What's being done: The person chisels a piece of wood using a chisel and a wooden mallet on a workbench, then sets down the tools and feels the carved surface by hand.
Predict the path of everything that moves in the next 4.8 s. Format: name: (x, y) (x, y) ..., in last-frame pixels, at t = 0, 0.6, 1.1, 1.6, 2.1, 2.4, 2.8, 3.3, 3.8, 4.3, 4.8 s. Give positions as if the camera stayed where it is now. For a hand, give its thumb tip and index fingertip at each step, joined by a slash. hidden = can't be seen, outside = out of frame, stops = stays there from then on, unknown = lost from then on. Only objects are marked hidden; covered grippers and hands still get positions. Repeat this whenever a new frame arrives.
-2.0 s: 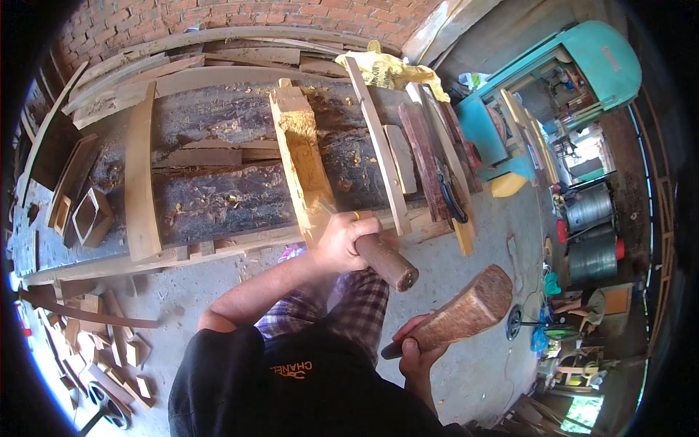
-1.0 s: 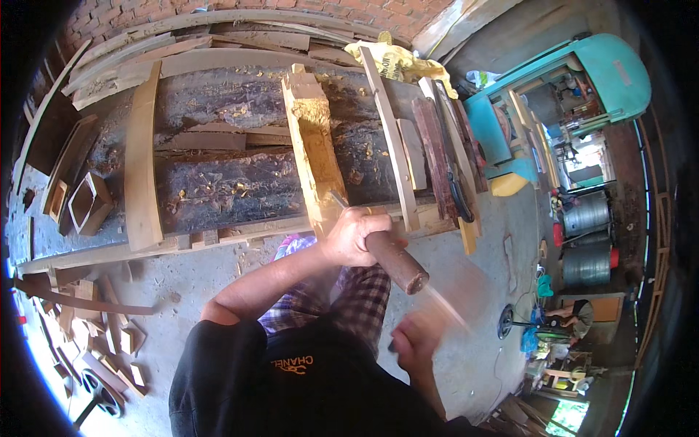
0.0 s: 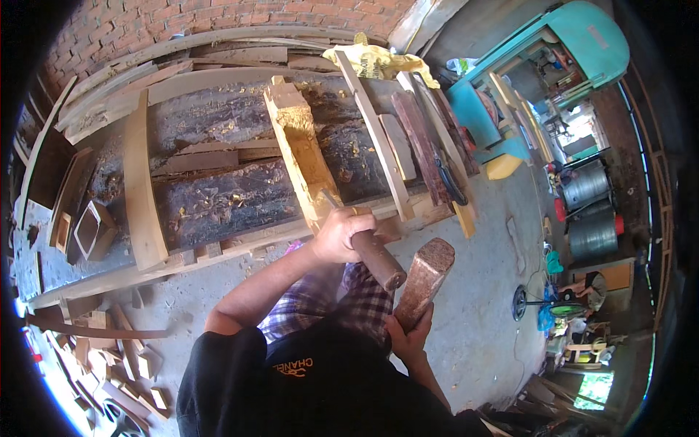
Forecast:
club-shaped wooden mallet: (422, 284) (411, 277) (405, 278) (395, 287) (395, 286) (451, 285) (436, 285) (435, 284) (432, 282) (415, 284) (482, 338)
right hand: (387, 318)/(410, 302) (381, 305)/(396, 296) (378, 319)/(391, 306) (374, 321)/(385, 306) (374, 319)/(387, 303) (407, 316)/(422, 302) (396, 320)/(413, 306) (397, 323)/(411, 306) (396, 323)/(406, 304) (393, 324)/(409, 310) (400, 343)/(407, 337)

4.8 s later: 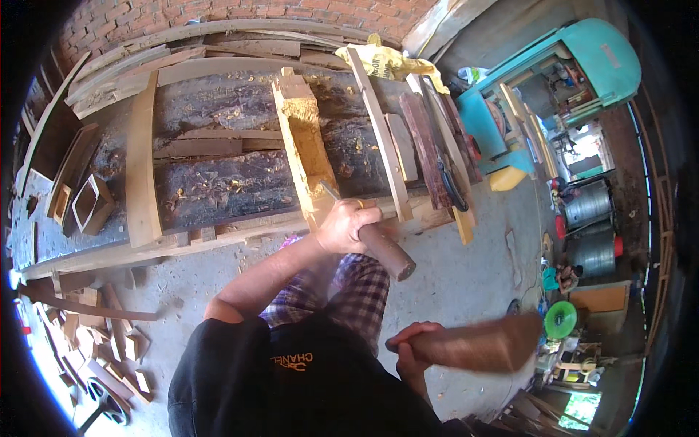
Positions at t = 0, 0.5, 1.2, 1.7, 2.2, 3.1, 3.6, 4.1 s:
chisel with round wooden handle: (370, 235) (365, 231) (375, 246) (367, 241) (372, 246) (368, 243) (369, 250) (365, 243)
club-shaped wooden mallet: (472, 345) (402, 283) (484, 340) (423, 302) (463, 319) (425, 300) (466, 384) (468, 336)
left hand: (386, 238)/(367, 227) (380, 237)/(369, 226) (394, 247)/(377, 237) (379, 244)/(370, 234) (390, 250)/(380, 240) (384, 251)/(374, 237) (389, 256)/(382, 242) (382, 245)/(377, 233)
right hand: (388, 345)/(396, 339) (373, 319)/(390, 311) (408, 361)/(412, 343) (388, 336)/(395, 325) (397, 342)/(417, 323) (385, 334)/(398, 323) (390, 357)/(416, 337) (388, 351)/(408, 326)

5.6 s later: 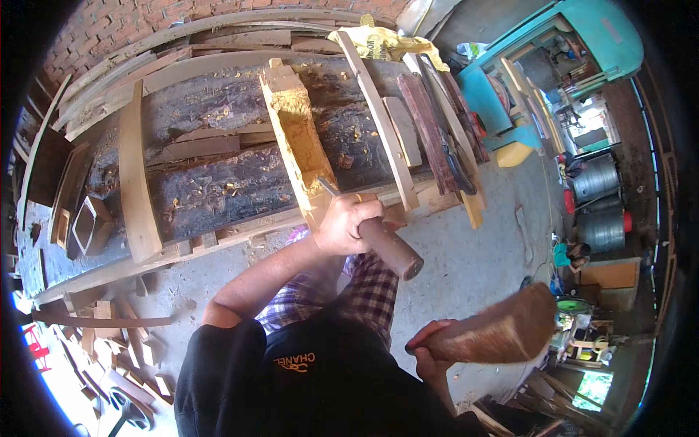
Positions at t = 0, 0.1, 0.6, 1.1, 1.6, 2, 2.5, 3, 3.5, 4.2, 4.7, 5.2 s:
chisel with round wooden handle: (371, 231) (373, 225) (371, 231) (364, 224) (377, 240) (368, 240) (369, 236) (368, 236) (373, 227) (317, 147) (315, 175) (351, 220)
club-shaped wooden mallet: (491, 333) (492, 346) (420, 281) (491, 323) (455, 298) (502, 320) (427, 282) (497, 347) (487, 299) (421, 252) (429, 253) (413, 278)
left hand: (390, 232)/(375, 221) (392, 229)/(376, 218) (388, 232)/(374, 222) (383, 225)/(367, 216) (391, 243)/(378, 233) (389, 242)/(380, 230) (385, 243)/(373, 231) (384, 244)/(377, 232) (392, 230)/(376, 217) (364, 165)/(350, 157) (351, 186)/(343, 173) (369, 228)/(368, 215)
right hand: (411, 346)/(424, 329) (406, 350)/(423, 325) (392, 328)/(411, 310) (404, 335)/(416, 330) (405, 336)/(405, 330) (413, 353)/(421, 347) (393, 337)/(417, 311) (398, 346)/(406, 337) (410, 331)/(427, 314) (396, 311)/(410, 292) (402, 333)/(427, 298) (370, 331)/(396, 309)

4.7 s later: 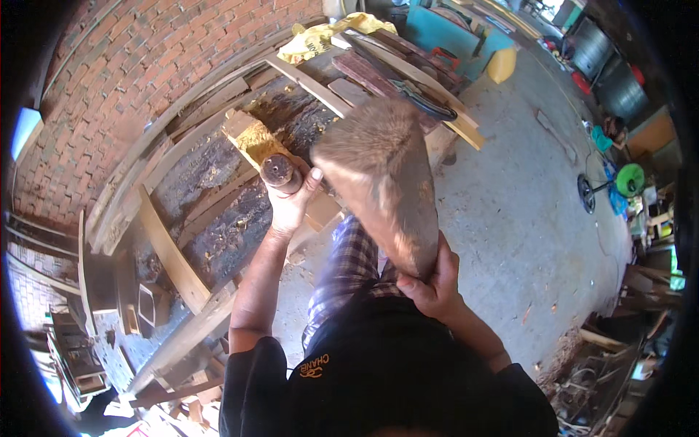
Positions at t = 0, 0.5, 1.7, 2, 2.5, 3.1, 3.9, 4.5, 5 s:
chisel with round wooden handle: (286, 180) (333, 200) (359, 217) (345, 212) (363, 216) (357, 198) (360, 212) stops
club-shaped wooden mallet: (388, 191) (398, 223) (528, 260) (434, 224) (499, 227) (458, 232) (459, 219) (443, 224) (464, 214)
left hand: (320, 173)/(309, 167) (352, 199)/(342, 188) (380, 220)/(361, 214) (362, 215)/(351, 206) (382, 213)/(364, 206) (369, 200)/(357, 191) (379, 211)/(361, 203) stops
right hand: (396, 278)/(414, 235) (383, 290)/(398, 259) (433, 280)/(445, 269) (417, 276)/(439, 252) (448, 285)/(463, 260) (431, 284)/(441, 269) (431, 277)/(447, 258) (425, 275)/(439, 258) (434, 270)/(452, 247)

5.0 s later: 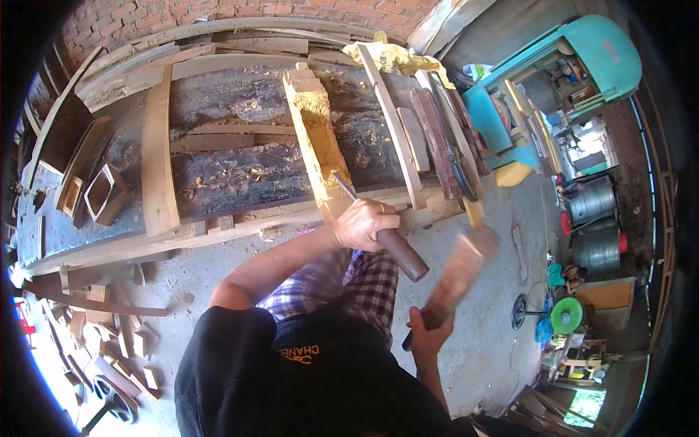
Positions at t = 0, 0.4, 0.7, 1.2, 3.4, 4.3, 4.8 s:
club-shaped wooden mallet: (455, 280) (453, 280) (483, 280) (473, 299) (442, 291) (492, 366) (449, 284)
left hand: (390, 241)/(390, 227) (388, 237)/(392, 222) (410, 249)/(395, 233) (397, 228)/(386, 216) (409, 244)/(396, 226) (397, 248)/(387, 233) (388, 248)/(384, 233)
right hand: (409, 312)/(430, 301) (412, 314)/(434, 301) (436, 324)/(452, 308) (412, 333)/(432, 320) (405, 322)/(419, 314) (413, 333)/(420, 327) (406, 316)/(423, 309)

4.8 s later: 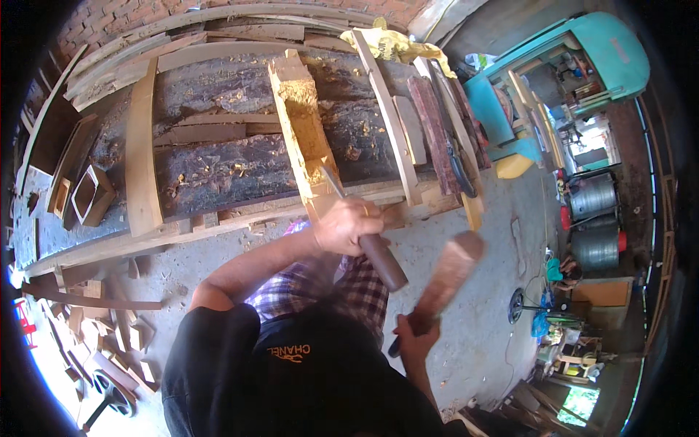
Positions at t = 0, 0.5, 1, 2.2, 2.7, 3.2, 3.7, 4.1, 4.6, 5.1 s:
chisel with round wooden handle: (366, 235) (372, 241) (371, 241) (362, 226) (362, 233) (365, 239) (361, 233) (360, 242) (335, 172) (293, 142)
club-shaped wooden mallet: (443, 284) (470, 297) (497, 369) (476, 326) (509, 343) (496, 365) (412, 279) (410, 284) (433, 267) (412, 267)
left hand: (379, 247)/(374, 231) (393, 249)/(378, 233) (389, 252)/(375, 235) (380, 231)/(370, 217) (379, 238)/(372, 224) (383, 244)/(374, 230) (368, 239)/(375, 226) (369, 247)/(376, 236) (342, 176)/(339, 160) (304, 142)/(302, 127)
right hand: (398, 317)/(415, 309) (404, 327)/(424, 308) (395, 365)/(401, 336) (396, 333)/(417, 319) (412, 358)/(426, 327) (398, 357)/(406, 335) (388, 313)/(403, 307) (377, 317)/(399, 301) (393, 302)/(411, 292) (381, 305)/(394, 293)

